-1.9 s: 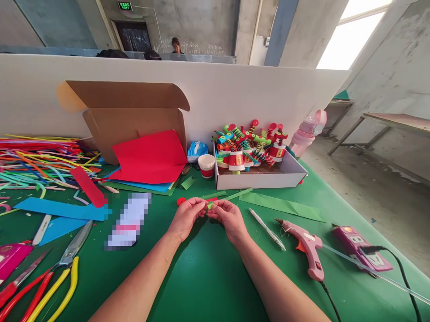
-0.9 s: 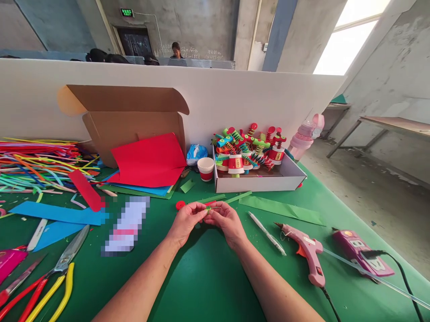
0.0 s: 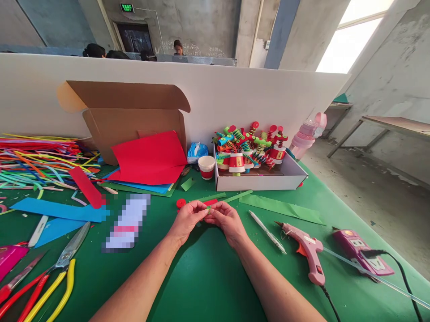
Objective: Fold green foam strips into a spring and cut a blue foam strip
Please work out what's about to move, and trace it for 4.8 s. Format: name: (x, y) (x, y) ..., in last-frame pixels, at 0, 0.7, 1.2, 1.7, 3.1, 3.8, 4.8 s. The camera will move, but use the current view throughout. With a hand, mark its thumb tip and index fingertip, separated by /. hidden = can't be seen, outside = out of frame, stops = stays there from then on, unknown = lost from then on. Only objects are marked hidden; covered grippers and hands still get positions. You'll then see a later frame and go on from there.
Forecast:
green folded foam spring: (209, 209) (209, 208) (210, 210) (211, 209) (207, 209) (211, 211) (215, 217)
left hand: (211, 209)/(207, 211) (210, 208)/(207, 209) (207, 212)/(212, 204) (212, 211)/(212, 207) (210, 208)/(204, 209) (214, 211)/(206, 211) (217, 219)/(209, 216)
right hand: (208, 209)/(212, 209) (208, 208)/(211, 208) (211, 206)/(213, 207) (214, 203)/(211, 207) (206, 212)/(207, 207) (209, 214)/(212, 208) (310, 267)/(320, 275)

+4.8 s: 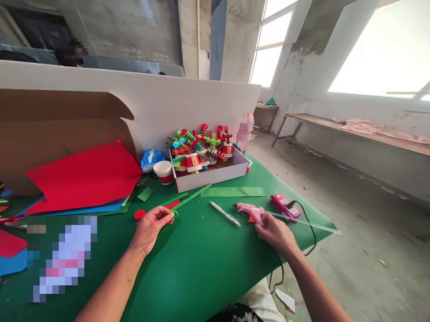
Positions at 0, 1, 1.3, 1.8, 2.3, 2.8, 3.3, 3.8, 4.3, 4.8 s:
pink hot glue gun: (253, 213) (213, 205) (214, 203) (210, 206) (201, 211) (197, 213) stops
right hand: (257, 226)/(263, 229) (208, 214)/(209, 221) (211, 207)/(209, 212) (210, 212)/(206, 210) (201, 218)/(199, 215) (198, 222)/(196, 214) stops

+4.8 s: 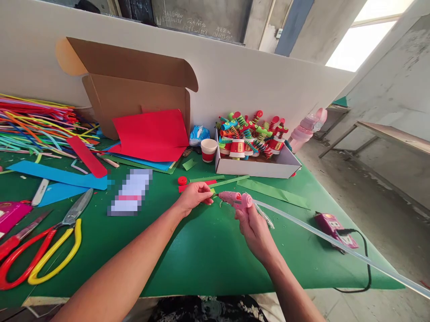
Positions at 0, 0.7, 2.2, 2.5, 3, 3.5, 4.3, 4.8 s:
pink hot glue gun: (239, 201) (263, 206) (291, 220) stops
left hand: (218, 193)/(210, 194) (215, 188)/(208, 189) (214, 186)/(208, 189) (213, 185)/(208, 187) (211, 186)/(212, 188) (213, 187)/(217, 188) (209, 181)/(212, 178) (221, 190)/(217, 188)
right hand: (238, 210)/(235, 201) (257, 214)/(257, 215) (211, 190)/(211, 188) (212, 190)/(211, 189) (213, 189)/(213, 190) (215, 188)/(214, 189) (219, 185)/(218, 183) (218, 186)/(218, 185)

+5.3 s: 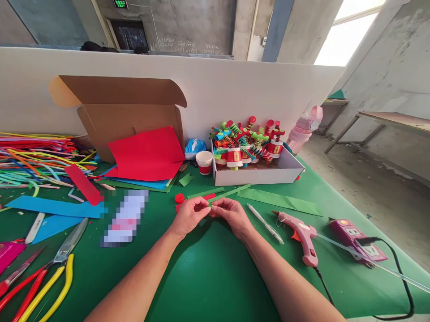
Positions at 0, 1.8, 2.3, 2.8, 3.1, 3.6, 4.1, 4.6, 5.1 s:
green folded foam spring: (210, 205) (224, 197) (214, 205) (212, 207) (211, 207) (210, 208) (211, 208) (213, 207) (217, 201)
scissors with red and yellow handles: (57, 262) hidden (174, 252) (185, 243) (184, 241) (185, 241) (185, 241) (177, 235) (185, 239)
right hand: (210, 207)/(213, 208) (226, 196)/(221, 193) (217, 205)/(214, 201) (213, 208)/(210, 205) (212, 208)/(209, 206) (211, 210)/(209, 208) (211, 210)/(210, 208) (214, 207)/(212, 200) (219, 202)/(218, 194)

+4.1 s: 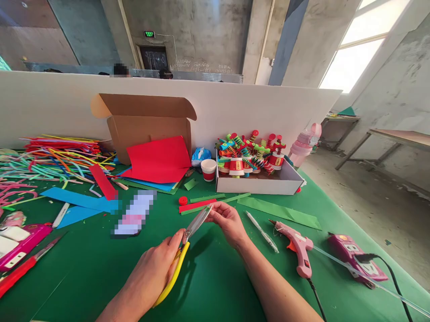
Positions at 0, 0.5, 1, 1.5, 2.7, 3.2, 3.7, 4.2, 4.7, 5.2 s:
green folded foam spring: (210, 208) (211, 208) (216, 203) (214, 205) (215, 205) (214, 205) (218, 206) (214, 206) (209, 205) (210, 206)
scissors with red and yellow handles: (184, 239) (177, 232) (184, 237) (187, 237) (172, 234) (148, 238) (115, 244) (67, 252) stops
left hand: (172, 256)/(186, 233) (172, 248)/(181, 226) (170, 255)/(185, 231) (175, 251)/(188, 228) (159, 251)/(171, 227) unknown
right hand: (209, 210)/(208, 209) (212, 208)/(211, 202) (218, 204)/(217, 198) (215, 207)/(215, 202) (215, 205)/(214, 201) (218, 201)/(212, 200) (225, 196)/(213, 198) (228, 194)/(212, 201) (214, 204)/(213, 200) (215, 204)/(217, 200)

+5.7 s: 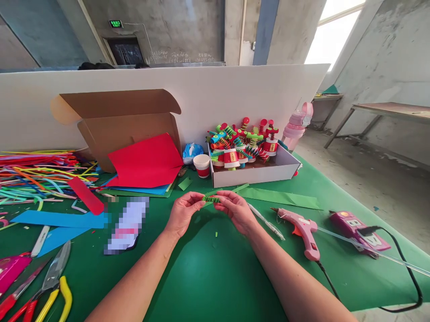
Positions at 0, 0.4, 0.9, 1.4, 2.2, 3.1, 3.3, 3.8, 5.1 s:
green folded foam spring: (211, 199) (210, 205) (210, 203) (212, 199) (195, 191) (195, 191) (195, 191) (212, 200) (213, 199)
left hand: (207, 201)/(204, 198) (212, 207)/(209, 200) (210, 206)/(208, 201) (203, 200)/(200, 197) (191, 196)/(190, 194) (184, 190)/(188, 190) (192, 190)/(195, 187) (205, 201)/(211, 198) (207, 201)/(206, 197)
right hand: (219, 197)/(217, 193) (213, 205)/(211, 201) (215, 203)/(214, 199) (216, 204)/(214, 196) (217, 201)/(215, 196) (216, 196)/(216, 205) (215, 198)/(215, 206) (212, 206)/(214, 193) (218, 200)/(219, 197)

